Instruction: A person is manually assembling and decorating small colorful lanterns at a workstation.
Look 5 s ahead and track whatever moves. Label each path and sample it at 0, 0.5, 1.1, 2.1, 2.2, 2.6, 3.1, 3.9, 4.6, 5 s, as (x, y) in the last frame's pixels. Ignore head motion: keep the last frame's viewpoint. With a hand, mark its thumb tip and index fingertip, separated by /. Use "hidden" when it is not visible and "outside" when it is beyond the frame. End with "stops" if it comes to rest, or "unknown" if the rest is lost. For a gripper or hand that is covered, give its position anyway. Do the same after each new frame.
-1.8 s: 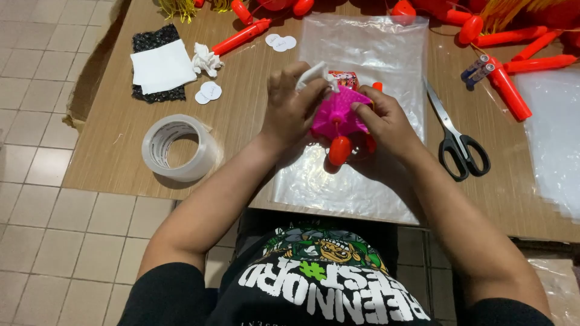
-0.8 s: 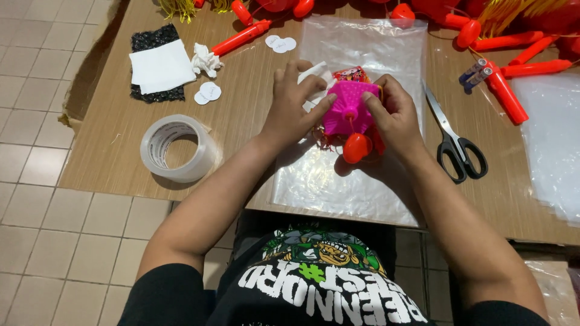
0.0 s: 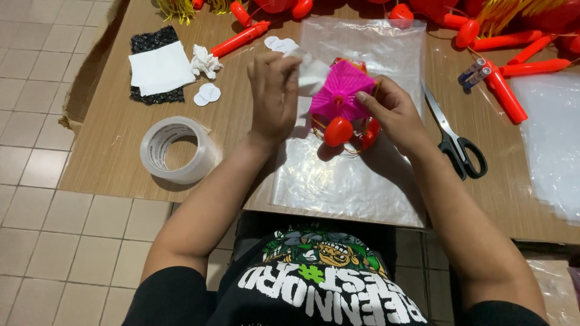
red toy lantern with pink roof: (343, 95) (346, 97) (340, 100) (347, 96) (347, 95) (344, 101) (342, 101) (343, 105) (341, 102) (339, 109)
white wiping tissue: (309, 72) (328, 82) (318, 85) (334, 81) (338, 84) (324, 81) (308, 84) (323, 86) (317, 83) (326, 86)
left hand: (292, 73)/(298, 62) (334, 102)/(339, 94) (323, 86)/(313, 68) (322, 99)/(336, 84) (329, 105)/(340, 93) (318, 102)/(334, 89) (317, 89)/(323, 76) (313, 96)/(329, 85) (318, 92)/(324, 80) (325, 96)/(329, 85)
right hand: (359, 96)/(358, 95) (357, 96)/(356, 97) (354, 99)/(350, 98) (366, 87)/(361, 88) (361, 88)/(357, 89) (359, 99)/(354, 97) (358, 95)/(352, 95) (358, 95)/(352, 100) (348, 111)/(352, 88) (342, 115)/(338, 97)

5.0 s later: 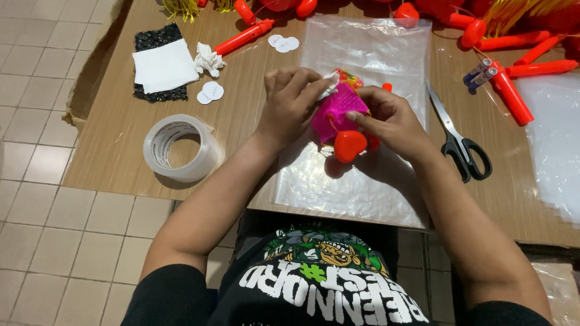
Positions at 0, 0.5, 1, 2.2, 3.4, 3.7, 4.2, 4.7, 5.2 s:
red toy lantern with pink roof: (343, 109) (346, 107) (353, 104) (352, 99) (350, 106) (347, 102) (344, 93) (345, 102) (351, 98)
white wiping tissue: (329, 85) (330, 87) (341, 99) (327, 87) (322, 84) (314, 81) (295, 59) (326, 81) (339, 90)
left hand: (328, 96)/(332, 84) (327, 98)/(332, 88) (335, 108)/(342, 99) (326, 94)/(328, 83) (331, 93)/(326, 86) (325, 87)/(320, 88) (296, 69)/(302, 57) (318, 89)/(331, 76) (341, 104)/(343, 90)
right hand: (346, 115)/(342, 97) (354, 103)/(348, 90) (357, 97)/(348, 89) (366, 90)/(358, 80) (360, 96)/(355, 83) (361, 93)/(372, 77) (363, 92)/(360, 89) stops

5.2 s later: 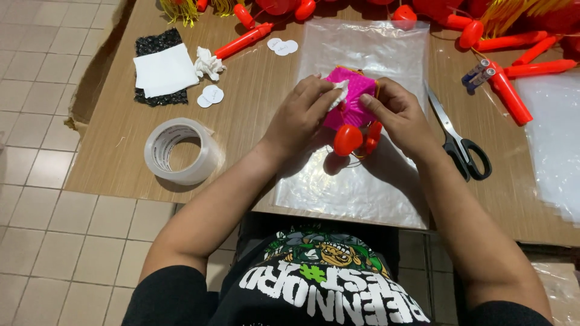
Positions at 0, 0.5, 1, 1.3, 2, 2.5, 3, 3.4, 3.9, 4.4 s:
red toy lantern with pink roof: (350, 100) (346, 105) (343, 101) (345, 100) (344, 106) (343, 94) (346, 99) (345, 101) (366, 81) (367, 81)
white wiping tissue: (338, 92) (330, 88) (320, 83) (322, 82) (313, 86) (304, 71) (336, 92) (334, 90) (339, 111) hidden
left hand: (340, 106)/(342, 92) (319, 96)/(331, 85) (309, 89)/(321, 77) (310, 90)/(325, 76) (328, 93)/(324, 90) (304, 72)/(314, 76) (332, 98)/(341, 85) (323, 98)/(336, 86) (346, 121)/(347, 110) (285, 76)/(265, 81)
right hand: (362, 96)/(357, 95) (359, 102)/(353, 100) (360, 97)/(355, 96) (363, 95)/(355, 95) (360, 98)/(355, 94) (356, 96)/(354, 95) (352, 104)/(350, 104) (352, 109)/(348, 109) (379, 82)/(378, 85) (380, 81)/(381, 83)

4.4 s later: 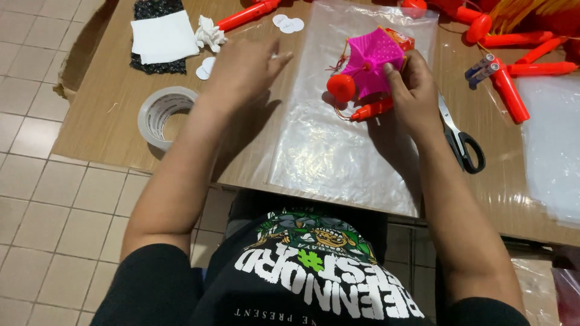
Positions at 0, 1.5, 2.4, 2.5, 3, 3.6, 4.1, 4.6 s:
red toy lantern with pink roof: (373, 63) (371, 69) (370, 71) (370, 71) (361, 76) (360, 81) (364, 83) (358, 87)
white wiping tissue: hidden hidden hidden hidden (351, 47) (345, 44) (376, 77) (357, 57)
small white paper disc: (211, 66) (223, 43) (257, 35) (261, 34) (282, 30) stops
left hand: (291, 55)/(270, 59) (214, 54)/(216, 55) outside/(286, 8) outside (342, 54)/(348, 49) (337, 52)/(350, 31) (371, 79)/(373, 77) (355, 68)/(363, 55)
right hand: (387, 65)/(388, 67) (382, 70)/(378, 67) (381, 73)/(377, 71) (383, 75)/(381, 75) (376, 79)/(371, 73) (376, 80)/(370, 78) (375, 86)/(367, 73) (369, 87)/(362, 85)

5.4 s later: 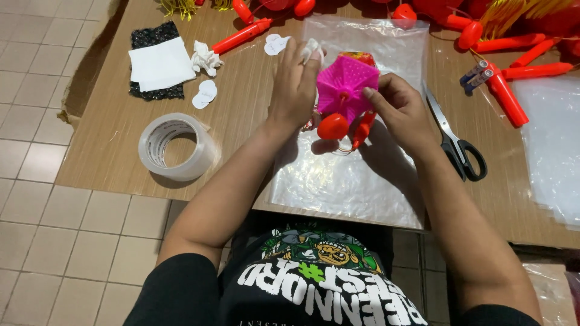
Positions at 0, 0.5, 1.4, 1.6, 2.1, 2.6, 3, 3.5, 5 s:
red toy lantern with pink roof: (348, 89) (354, 99) (355, 100) (357, 100) (353, 89) (355, 95) (356, 97) (353, 97) (353, 102)
white wiping tissue: (312, 52) (353, 84) (349, 81) (347, 79) (329, 52) (355, 84) (352, 89) (347, 80) (348, 75)
left hand: (315, 55)/(326, 56) (342, 91)/(343, 83) (344, 91)/(350, 78) (340, 88)/(348, 78) (321, 66)/(329, 53) (351, 89)/(351, 83) (342, 95)/(343, 95) (342, 94)/(347, 79) (342, 82)/(345, 78)
right hand: (366, 91)/(366, 93) (367, 92)/(362, 93) (367, 92)/(364, 94) (366, 87)/(362, 82) (375, 85)/(372, 85) (368, 93)/(361, 87) (366, 93)/(361, 88) (365, 92)/(357, 85) (364, 95)/(360, 97)

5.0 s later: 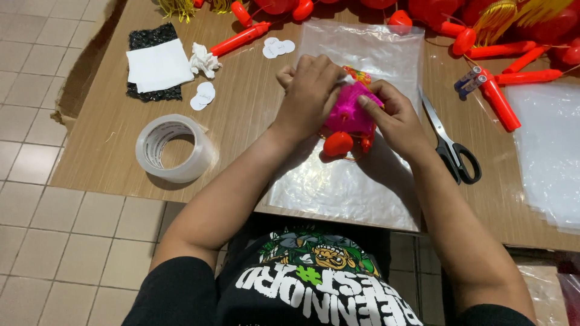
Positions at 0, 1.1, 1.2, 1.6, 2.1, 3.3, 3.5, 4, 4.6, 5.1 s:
red toy lantern with pink roof: (352, 105) (352, 103) (355, 104) (349, 107) (354, 103) (370, 94) (372, 92) (376, 95) (351, 106) (372, 90)
white wiping tissue: (346, 79) (346, 85) (358, 92) (347, 89) (346, 88) (344, 65) (363, 96) (373, 111) (333, 60) (364, 100)
left hand: (340, 86)/(344, 82) (345, 89)/(346, 81) (356, 97)/(356, 84) (356, 91)/(345, 79) (339, 96)/(354, 79) (340, 77)/(350, 55) (358, 106)/(364, 90) (362, 118)/(363, 108) (335, 64)/(328, 62) (355, 104)/(362, 96)
right hand: (362, 99)/(358, 101) (355, 103)/(355, 103) (355, 106)/(353, 104) (359, 105)/(353, 98) (363, 99)/(358, 96) (393, 77)/(364, 79) (392, 81)/(363, 81) (388, 81)/(374, 71) (368, 121)/(356, 77) (366, 112)/(376, 65)

